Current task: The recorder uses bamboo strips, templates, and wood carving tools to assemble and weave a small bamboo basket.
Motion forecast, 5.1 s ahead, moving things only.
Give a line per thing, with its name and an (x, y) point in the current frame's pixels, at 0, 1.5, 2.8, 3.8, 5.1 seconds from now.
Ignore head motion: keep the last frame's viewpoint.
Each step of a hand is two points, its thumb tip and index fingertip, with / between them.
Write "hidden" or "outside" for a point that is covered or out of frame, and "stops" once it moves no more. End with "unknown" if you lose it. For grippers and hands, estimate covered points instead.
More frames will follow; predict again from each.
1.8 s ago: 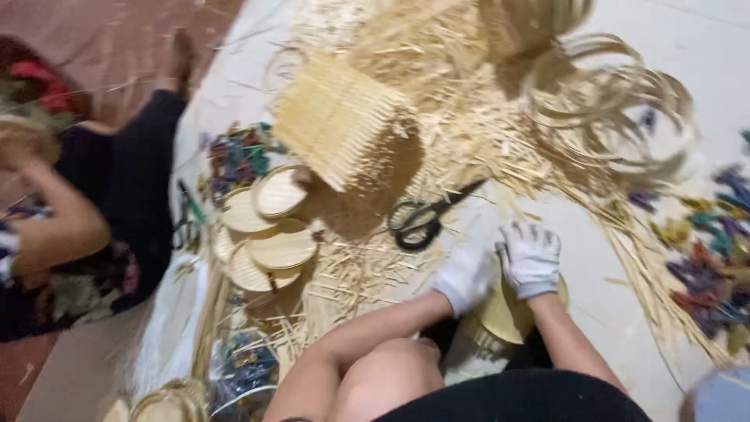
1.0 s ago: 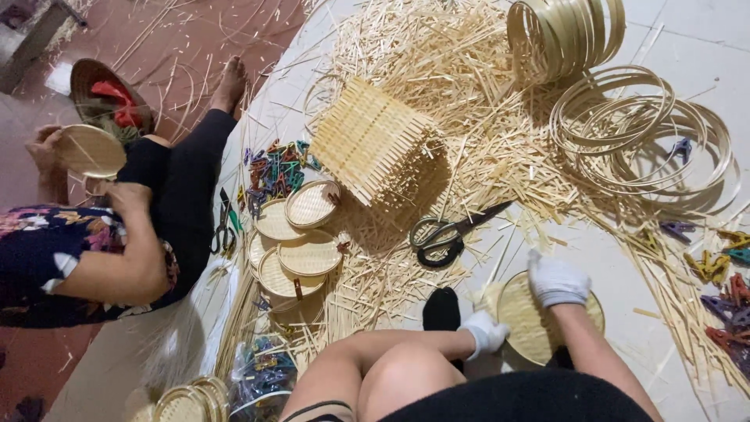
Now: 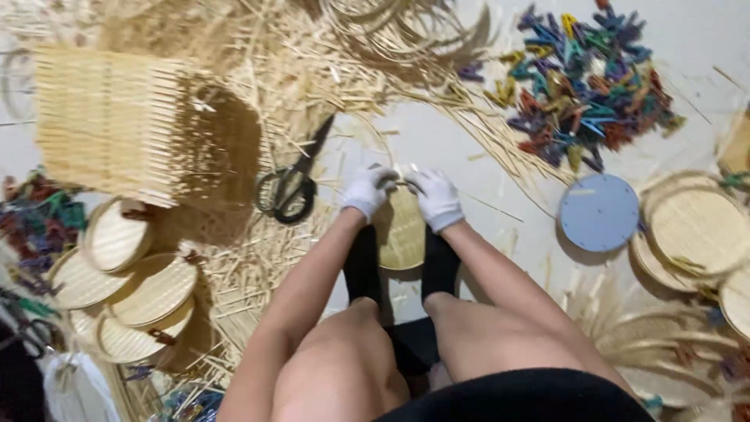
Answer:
round woven bamboo tray with hoop rim: (400, 225) (386, 221) (424, 155) (405, 187) (405, 196)
left hand: (393, 186)/(394, 176) (352, 197)/(356, 190) (395, 164)/(394, 150) (343, 231)/(339, 215) (339, 233)/(339, 219)
right hand: (408, 185)/(407, 178) (388, 168)/(396, 182) (438, 161)/(449, 146) (401, 219)/(409, 181) (383, 209)/(397, 168)

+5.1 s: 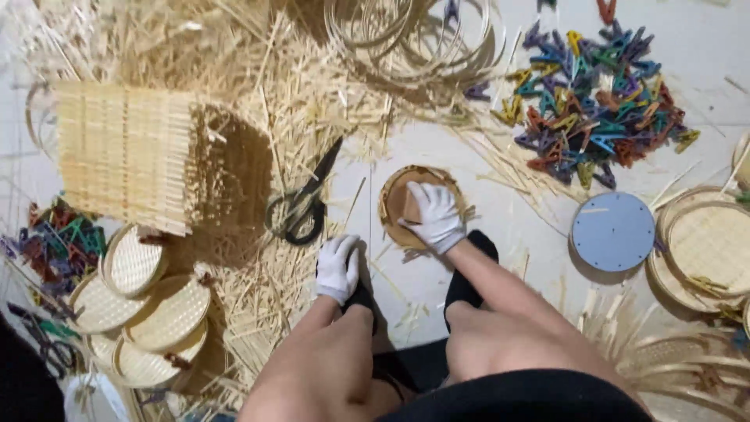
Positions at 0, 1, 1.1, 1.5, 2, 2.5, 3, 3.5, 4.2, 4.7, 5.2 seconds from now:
round woven bamboo tray with hoop rim: (420, 209) (411, 201) (413, 203) (416, 207) (416, 207) (442, 189) (445, 187) (452, 192) stops
round wooden template with block handle: (418, 207) (411, 201) (413, 199) (414, 194) (411, 193) (445, 174) stops
large black scissors: (308, 196) (308, 196) (308, 196) (308, 196) (308, 196) (311, 189) (338, 223) (396, 227) (401, 228) (394, 237) (402, 240)
left hand: (356, 247)/(355, 233) (394, 247)/(402, 240) (395, 243)/(403, 236) (383, 212)/(382, 197) (397, 213)/(398, 196) (301, 218)/(286, 202) (355, 248)/(338, 242) (384, 250)/(377, 237) (394, 248)/(385, 232) (385, 256)/(375, 243) (397, 253)/(389, 240)
right hand: (399, 222)/(411, 181) (508, 197)/(513, 183) (467, 223)/(465, 199) (437, 220)/(443, 194) (428, 217)/(433, 198) (456, 200)/(457, 170) (458, 197)/(461, 164) (463, 208)/(463, 172) (462, 207)/(479, 149) (467, 208)/(473, 158) (465, 208)/(464, 159)

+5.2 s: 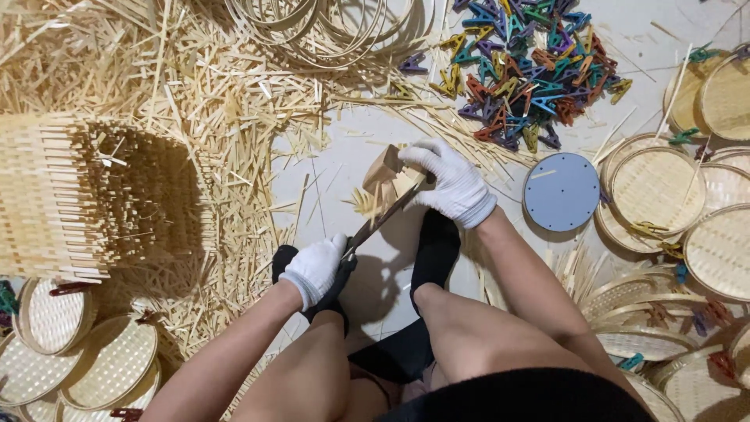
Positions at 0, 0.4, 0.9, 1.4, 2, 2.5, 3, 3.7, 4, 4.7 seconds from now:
large black scissors: (353, 245) (344, 243) (348, 244) (336, 257) (340, 245) (340, 247) (341, 247) (353, 239) (348, 248) (356, 232)
left hand: (350, 258)/(341, 245) (336, 266)/(332, 246) (343, 263)/(334, 249) (323, 276)/(316, 264) (334, 264)/(324, 251) (325, 268)/(322, 255) (334, 266)/(325, 256) (350, 254)/(343, 247) (342, 264)/(333, 256) (343, 259)/(339, 242)
right hand: (413, 203)/(404, 152) (412, 201)/(407, 157) (411, 201)/(417, 138) (407, 198)/(406, 143) (405, 199)/(409, 164) (398, 201)/(406, 133) (400, 201)/(402, 163) (399, 202)/(408, 148) (400, 203)/(409, 128) (404, 195)/(401, 154)

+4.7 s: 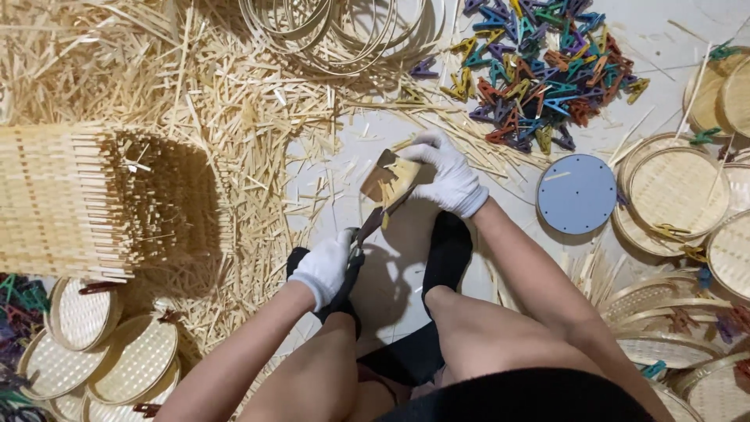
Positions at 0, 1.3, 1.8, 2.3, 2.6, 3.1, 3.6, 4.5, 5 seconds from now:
round woven bamboo tray with hoop rim: (400, 184) (409, 190) (410, 189) (411, 189) (413, 183) (410, 190) (406, 196) stops
round wooden template with block handle: (381, 178) (393, 175) (395, 173) (397, 169) (397, 166) (397, 169) (398, 178) (397, 188) (396, 188)
large black scissors: (362, 234) (363, 238) (363, 234) (358, 238) (358, 223) (364, 238) (364, 238) (353, 261) (351, 257)
left hand: (349, 262)/(345, 245) (356, 259)/(352, 239) (356, 255)/(351, 229) (352, 256)/(348, 233) (349, 241)/(339, 216) (357, 253)/(353, 241) (356, 260)/(350, 243) (340, 283)/(338, 278) (340, 276)/(338, 272)
right hand: (410, 199)/(406, 158) (416, 203)/(434, 138) (415, 205)/(436, 140) (421, 197)/(444, 134) (421, 197)/(443, 135) (422, 198)/(440, 142) (421, 206)/(425, 170) (421, 211)/(425, 170) (418, 216)/(425, 177)

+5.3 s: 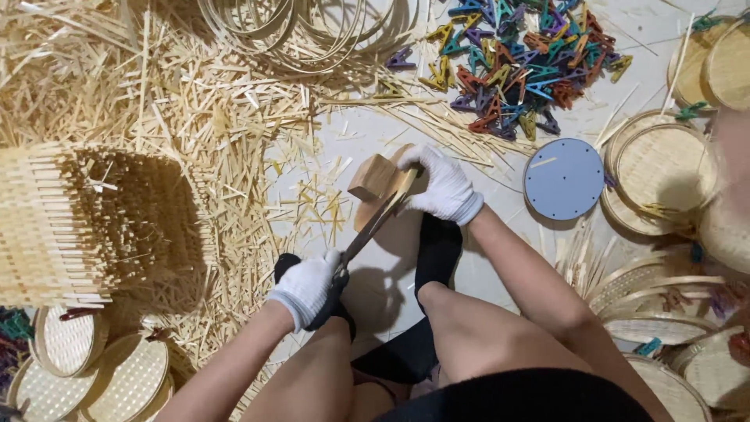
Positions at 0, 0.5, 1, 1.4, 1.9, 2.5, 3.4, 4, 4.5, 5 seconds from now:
round woven bamboo tray with hoop rim: (393, 197) (389, 195) (386, 197) (381, 197) (386, 197) (386, 174) (359, 206) (358, 209) (369, 212) (362, 213)
round wooden template with block handle: (379, 184) (376, 179) (371, 188) (369, 187) (375, 195) (384, 184) (359, 210) (360, 214) (371, 216) (352, 228)
large black scissors: (348, 254) (340, 255) (343, 259) (339, 245) (260, 227) (214, 218) stops
left hand: (336, 279)/(333, 263) (332, 282)/(330, 266) (330, 285)/(328, 274) (333, 267)/(327, 256) (267, 242)/(253, 238) (365, 296)/(373, 277) (325, 174)/(325, 166) (327, 175)/(328, 171) (340, 177)/(347, 179) (383, 250)/(367, 196)
right hand: (399, 209)/(405, 169) (393, 212)/(400, 172) (390, 214)/(395, 169) (388, 211)/(392, 170) (391, 199)/(399, 165) (429, 178)/(425, 154) (369, 170)/(369, 167) (366, 169)/(371, 169) (368, 161)/(368, 163) (374, 152)/(380, 151)

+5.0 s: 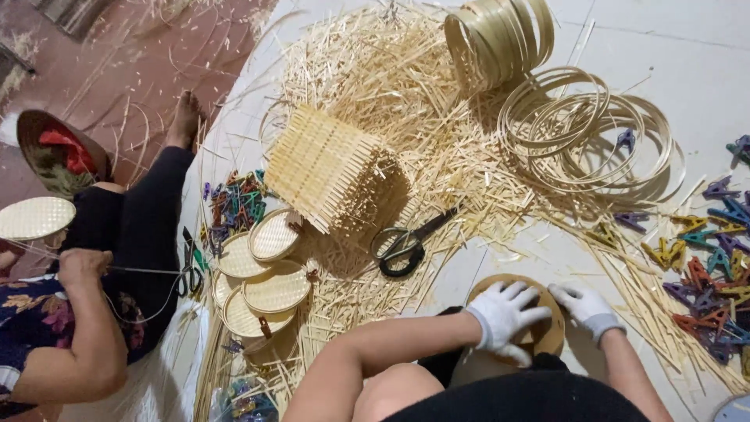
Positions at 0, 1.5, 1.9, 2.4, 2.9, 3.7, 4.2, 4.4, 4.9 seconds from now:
round woven bamboo tray with hoop rim: (517, 322) (499, 323) (500, 315) (504, 320) (504, 321) (499, 325) (496, 332) (500, 332) (506, 326)
round wooden template with block handle: (517, 320) (446, 208) stops
left hand: (531, 357)/(546, 306) (475, 288)/(472, 287) (476, 280)/(471, 278) (480, 282)/(478, 280) (485, 281)/(480, 277) (487, 289)/(485, 281) (484, 290)/(481, 288) stops
right hand: (553, 287)/(555, 292) (499, 281)/(499, 282) (510, 278)/(512, 276) (540, 325)/(550, 332) (520, 283)/(523, 282) (513, 288)/(517, 288) (525, 301)/(530, 299) (516, 292)/(516, 293) (577, 352)/(583, 345)

